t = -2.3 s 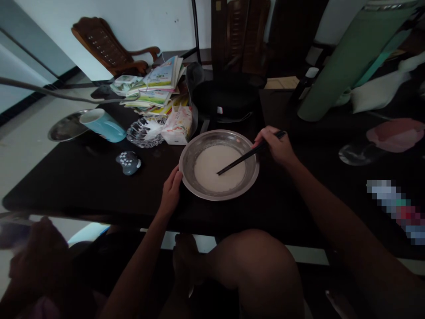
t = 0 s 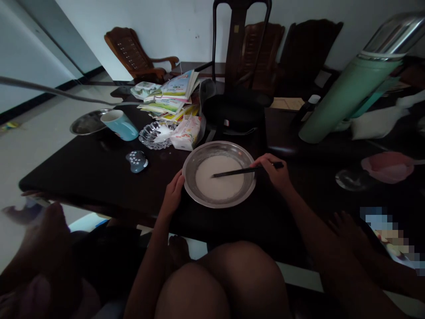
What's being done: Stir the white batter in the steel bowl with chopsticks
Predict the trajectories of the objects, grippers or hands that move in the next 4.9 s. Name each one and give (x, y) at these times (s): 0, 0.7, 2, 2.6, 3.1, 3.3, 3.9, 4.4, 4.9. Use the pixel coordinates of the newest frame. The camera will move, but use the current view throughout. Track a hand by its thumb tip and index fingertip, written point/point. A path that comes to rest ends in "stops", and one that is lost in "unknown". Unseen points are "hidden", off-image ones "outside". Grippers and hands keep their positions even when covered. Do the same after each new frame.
pair of black chopsticks: (248, 170) (249, 169) (254, 173) (257, 168) (244, 173) (259, 170) (256, 164) (255, 172) (252, 167)
right hand: (261, 157)/(255, 165) (264, 156)/(256, 165) (268, 154)/(259, 164) (270, 153)/(261, 163) (259, 159)/(253, 167) (271, 152)/(262, 163) (268, 152)/(261, 162) (267, 153)/(259, 164) (265, 155)/(258, 164)

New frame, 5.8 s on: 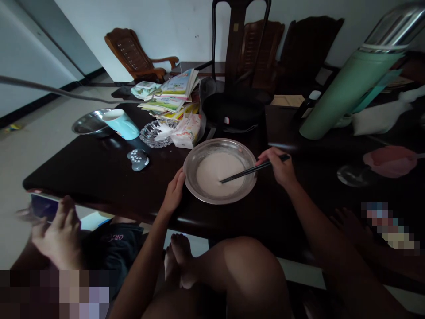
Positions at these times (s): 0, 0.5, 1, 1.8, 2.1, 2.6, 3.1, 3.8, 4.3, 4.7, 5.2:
pair of black chopsticks: (255, 169) (255, 161) (254, 168) (250, 164) (247, 167) (262, 164) (247, 169) (249, 165) (264, 165) (260, 167) (251, 161)
right hand: (268, 149)/(259, 157) (267, 149)/(259, 158) (266, 151)/(257, 160) (263, 152)/(255, 160) (259, 155)/(253, 164) (272, 145)/(263, 156) (262, 153)/(255, 161) (261, 153)/(254, 160) (275, 145)/(265, 155) (271, 146)/(261, 155) (262, 151)/(255, 160)

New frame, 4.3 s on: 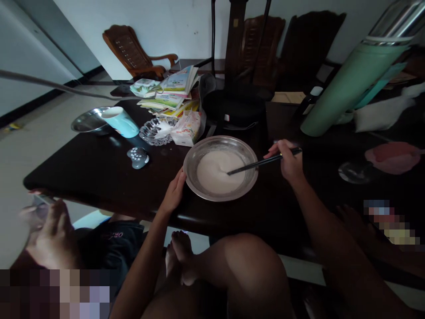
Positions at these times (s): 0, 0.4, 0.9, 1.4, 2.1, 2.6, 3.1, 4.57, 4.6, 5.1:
pair of black chopsticks: (264, 162) (260, 163) (251, 158) (264, 161) (262, 163) (252, 162) (261, 165) (248, 165) (251, 163) (260, 164)
right hand: (275, 141)/(266, 152) (272, 143)/(262, 152) (263, 148)/(256, 157) (275, 140)/(265, 151) (274, 142)/(264, 154) (266, 146)/(258, 154) (273, 143)/(263, 154) (263, 149)/(256, 157) (262, 150)/(256, 157) (270, 145)/(261, 154)

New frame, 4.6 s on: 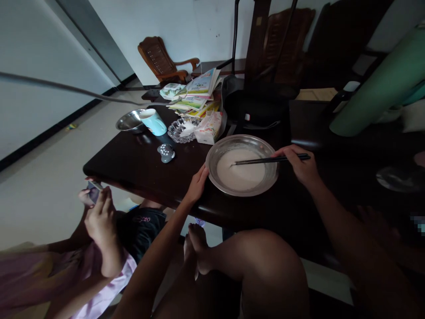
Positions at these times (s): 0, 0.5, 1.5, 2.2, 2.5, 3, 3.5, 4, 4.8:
pair of black chopsticks: (272, 160) (282, 162) (284, 162) (282, 162) (282, 158) (273, 164) (279, 156) (278, 165) (273, 160)
right hand: (285, 148)/(278, 156) (295, 143)/(284, 152) (296, 142)/(285, 152) (292, 143)/(283, 154) (295, 141)/(285, 151) (288, 145)/(279, 155) (292, 143)/(283, 150) (291, 144)/(281, 153) (287, 145)/(279, 152)

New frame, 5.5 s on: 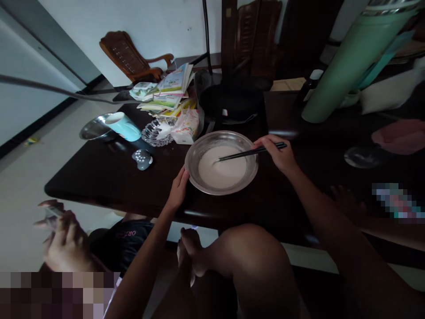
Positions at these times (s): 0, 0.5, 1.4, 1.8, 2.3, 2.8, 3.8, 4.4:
pair of black chopsticks: (252, 152) (265, 155) (251, 153) (255, 150) (261, 155) (251, 153) (264, 155) (246, 161)
right hand: (263, 138)/(257, 145) (274, 131)/(265, 143) (262, 139)/(256, 146) (265, 136)/(259, 145) (271, 132)/(262, 144) (263, 137)/(257, 146) (275, 131)/(265, 142) (257, 144)/(250, 152)

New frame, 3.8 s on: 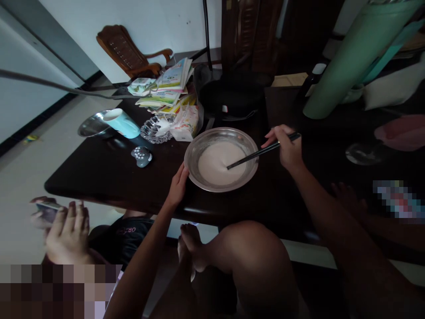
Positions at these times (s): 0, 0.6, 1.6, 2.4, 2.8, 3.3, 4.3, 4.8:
pair of black chopsticks: (263, 152) (245, 158) (259, 155) (251, 149) (246, 157) stops
right hand: (274, 126)/(265, 138) (256, 140)/(249, 148) (271, 127)/(262, 142) (260, 134)/(255, 146) (258, 135)/(252, 147) stops

